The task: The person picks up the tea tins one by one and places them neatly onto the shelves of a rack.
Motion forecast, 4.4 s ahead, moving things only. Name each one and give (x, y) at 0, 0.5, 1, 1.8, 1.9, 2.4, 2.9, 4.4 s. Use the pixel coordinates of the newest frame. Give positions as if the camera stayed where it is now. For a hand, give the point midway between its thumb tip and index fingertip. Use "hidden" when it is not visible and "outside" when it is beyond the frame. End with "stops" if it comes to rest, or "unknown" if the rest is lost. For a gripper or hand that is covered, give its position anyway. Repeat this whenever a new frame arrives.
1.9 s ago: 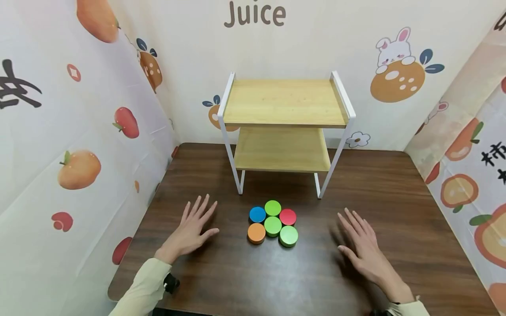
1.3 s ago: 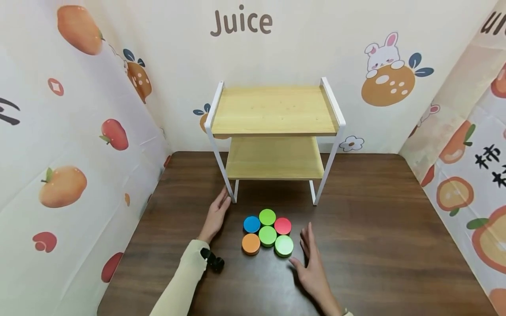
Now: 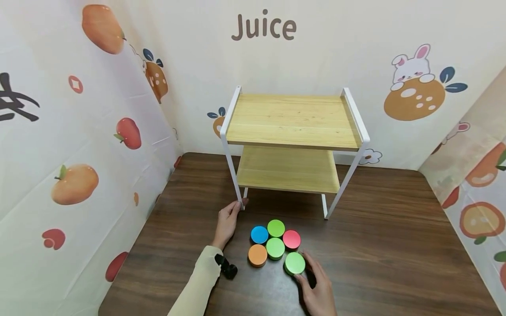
green round tea tin: (295, 264) (295, 242) (256, 154) (241, 125) stops
right hand: (300, 265) (297, 244) (258, 157) (244, 119) (248, 117) (298, 218) (297, 240) (298, 248)

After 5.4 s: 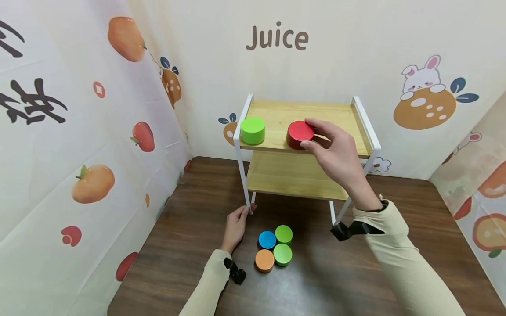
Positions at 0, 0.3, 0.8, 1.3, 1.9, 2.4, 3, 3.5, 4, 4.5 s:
green round tea tin: (282, 255) (282, 255) (282, 255) (282, 255) (282, 255) (284, 257) (304, 249) (326, 209) (357, 130) (353, 132)
right hand: (304, 131) (306, 125) (307, 123) (309, 233) (293, 254) (289, 256) (307, 250) (333, 209) (367, 127) (362, 127)

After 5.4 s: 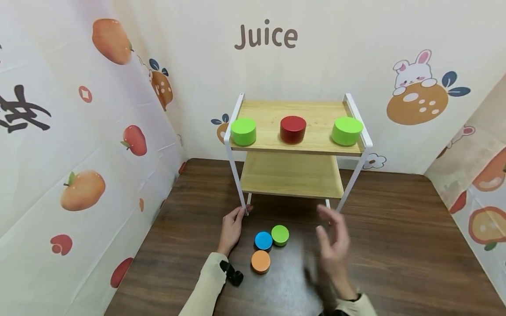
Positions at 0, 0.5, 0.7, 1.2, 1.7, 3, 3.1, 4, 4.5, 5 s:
green round tea tin: (280, 235) (280, 235) (280, 235) (280, 235) (280, 237) (257, 175) (256, 177) stops
right hand: (323, 217) (284, 234) (283, 234) (284, 232) (284, 234) (255, 174) (255, 175) (278, 223) (269, 233) (268, 234)

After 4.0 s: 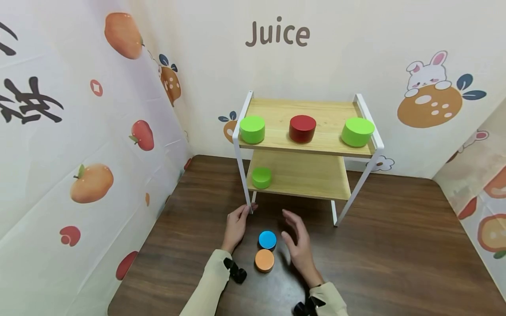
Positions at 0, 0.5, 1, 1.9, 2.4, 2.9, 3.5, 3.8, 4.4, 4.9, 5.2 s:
blue round tea tin: (267, 241) (267, 241) (268, 242) (277, 240) (298, 182) stops
orange round tea tin: (264, 261) (264, 261) (264, 261) (264, 261) (264, 261) (264, 261) (264, 261) (264, 261) (264, 261) (265, 265) (278, 269)
right hand: (283, 222) (274, 232) (273, 233) (278, 238) (300, 179) (300, 179) (314, 203) (284, 242) (270, 256) (267, 262) (279, 267)

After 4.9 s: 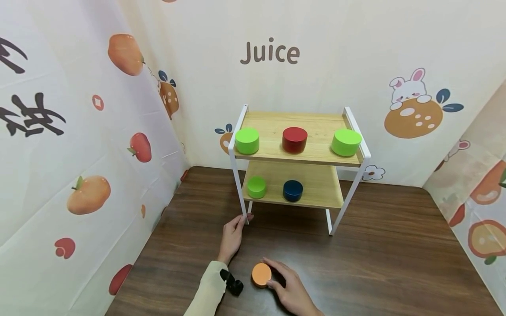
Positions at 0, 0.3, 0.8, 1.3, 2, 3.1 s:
orange round tea tin: (262, 275) (274, 278) (323, 206) (320, 196) (322, 194) (329, 193)
right hand: (263, 271) (275, 275) (328, 207) (326, 198) (323, 197) (323, 213)

